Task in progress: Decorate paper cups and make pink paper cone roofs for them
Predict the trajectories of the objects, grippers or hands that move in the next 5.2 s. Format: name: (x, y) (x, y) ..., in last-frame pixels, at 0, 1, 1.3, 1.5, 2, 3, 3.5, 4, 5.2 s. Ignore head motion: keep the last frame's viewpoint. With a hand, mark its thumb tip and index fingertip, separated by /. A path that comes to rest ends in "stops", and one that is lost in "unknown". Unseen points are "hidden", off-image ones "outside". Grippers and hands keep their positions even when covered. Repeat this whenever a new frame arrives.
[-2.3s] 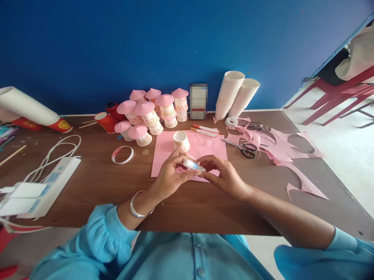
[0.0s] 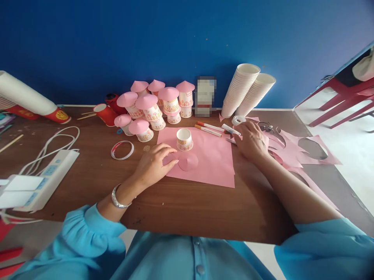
pink paper cone roof: (188, 162) (186, 159) (187, 160) (187, 159) (182, 150) (183, 133) (184, 133) (186, 135) (195, 151)
left hand: (177, 159)/(177, 152) (186, 163)/(184, 152) (187, 167)/(187, 156) (188, 166)/(187, 154) (179, 143)/(176, 148) (180, 127)/(174, 136) (177, 136)/(177, 130) (192, 148)/(186, 139) (199, 165)/(195, 148)
right hand: (234, 134)/(232, 129) (193, 169)/(189, 160) (194, 167)/(187, 155) (196, 163)/(190, 152) (191, 149)/(192, 142) (191, 131)/(192, 130) (197, 128)/(199, 127) (188, 143)/(189, 125) (190, 160)/(187, 140)

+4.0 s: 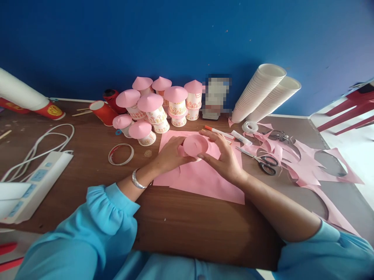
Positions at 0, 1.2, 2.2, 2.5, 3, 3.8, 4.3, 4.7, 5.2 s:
pink paper cone roof: (195, 145) (204, 164) (205, 165) (205, 165) (207, 163) stops
short decorated paper cup: (195, 157) hidden hidden hidden hidden (205, 175) stops
left hand: (199, 158)/(193, 146) (206, 177)/(202, 156) (201, 156)/(195, 160) (201, 156)/(195, 159) (200, 153)/(193, 153) (208, 173)/(207, 156) (210, 174)/(212, 152) stops
right hand: (197, 154)/(199, 133) (198, 174)/(196, 151) (198, 173)/(205, 143) (197, 173)/(203, 144) (205, 172)/(213, 142) (207, 172)/(215, 147) (216, 173)/(216, 150) (207, 188)/(208, 158) (209, 183)/(209, 160)

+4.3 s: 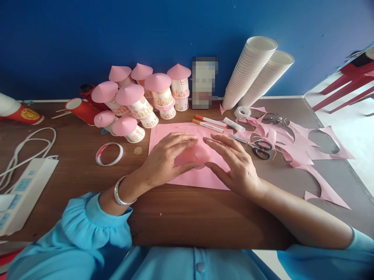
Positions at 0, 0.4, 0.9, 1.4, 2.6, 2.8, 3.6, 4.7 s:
pink paper cone roof: (198, 152) (197, 155) (198, 155) (199, 155) (198, 155) (198, 155) (195, 159) (195, 159)
left hand: (200, 166)/(201, 142) (200, 166)/(203, 143) (200, 167)/(203, 143) (202, 168)/(203, 143) (200, 165)/(202, 143) (200, 165)/(202, 143) (197, 182)/(195, 143) (195, 194)/(190, 151)
right hand: (207, 163)/(204, 140) (200, 179)/(198, 149) (202, 175)/(199, 151) (203, 163)/(200, 147) (200, 164)/(196, 149) (201, 164)/(197, 148) (197, 179)/(196, 151) (199, 177)/(199, 151)

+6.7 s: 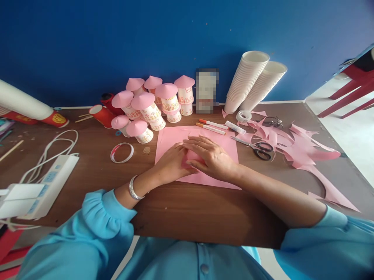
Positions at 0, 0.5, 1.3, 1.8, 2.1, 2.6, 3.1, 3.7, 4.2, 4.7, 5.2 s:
short decorated paper cup: hidden hidden (190, 170) (190, 171) (191, 173) (190, 172) (185, 162) (185, 163) (186, 165) hidden hidden
left hand: (200, 170)/(199, 148) (199, 162)/(195, 143) (193, 175)/(201, 158) (194, 174)/(201, 161) (199, 186)/(205, 163) (200, 180)/(202, 166) (202, 171)/(200, 148) (204, 170)/(202, 149) (204, 170)/(203, 147) (204, 170)/(207, 153) (203, 170)/(206, 154)
right hand: (185, 163)/(179, 145) (198, 151)/(194, 129) (196, 160)/(184, 143) (193, 163)/(182, 145) (191, 168)/(182, 146) (191, 168)/(181, 147) (197, 161)/(182, 140) (192, 162)/(185, 137) (188, 165)/(181, 144) (187, 166)/(178, 149) (186, 167)/(178, 151)

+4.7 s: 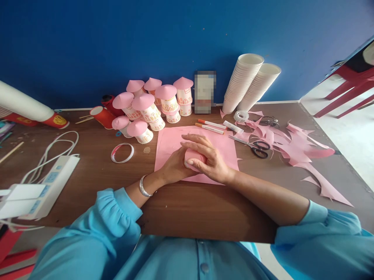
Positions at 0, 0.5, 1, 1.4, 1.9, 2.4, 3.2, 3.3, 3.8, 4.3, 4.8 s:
pink paper cone roof: (195, 158) (194, 158) (195, 157) (194, 161) (193, 160) (194, 157) (193, 159) (193, 159) (191, 156) (191, 157) (180, 142)
left hand: (204, 168)/(207, 152) (203, 168)/(206, 153) (205, 170)/(203, 147) (202, 166)/(206, 155) (203, 166)/(204, 151) (205, 166)/(202, 146) (203, 167)/(201, 148) (203, 168)/(202, 148) (202, 166)/(199, 144) (203, 166)/(204, 146) (197, 154)/(192, 145)
right hand: (187, 164)/(178, 147) (186, 164)/(178, 149) (194, 162)/(181, 142) (186, 161)/(177, 153) (187, 163)/(178, 152) (187, 167)/(179, 145) (188, 168)/(177, 148) (188, 168)/(177, 149) (189, 170)/(177, 146) (186, 168)/(177, 154) (193, 153)/(188, 137)

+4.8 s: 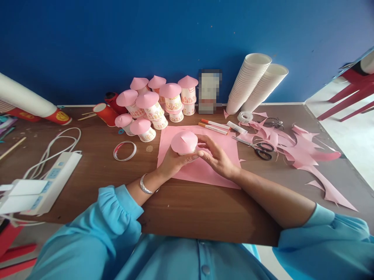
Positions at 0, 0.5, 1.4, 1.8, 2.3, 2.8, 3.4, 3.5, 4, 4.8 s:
pink paper cone roof: (184, 142) (188, 140) (193, 136) (188, 140) (187, 141) (188, 147) (193, 140) (186, 137) (172, 125) (183, 117)
short decorated paper cup: hidden (194, 152) (192, 150) (190, 156) (190, 158) (187, 161) (192, 155) (187, 150) (176, 135) (185, 128)
left hand: (201, 154)/(196, 145) (201, 152)/(195, 141) (180, 133)/(188, 122) (194, 145)/(197, 127) (198, 146)/(201, 135) (199, 150)/(205, 142) (199, 155)/(194, 137) (193, 149)/(186, 135) (177, 136)/(170, 128) (186, 128)/(181, 124)
right hand: (198, 153)/(192, 137) (187, 160)/(190, 139) (193, 155)/(187, 141) (190, 160)/(184, 145) (189, 163)/(183, 148) (187, 165)/(181, 149) (192, 154)/(193, 139) (193, 156)/(192, 137) (192, 164)/(186, 155) (193, 165)/(186, 160)

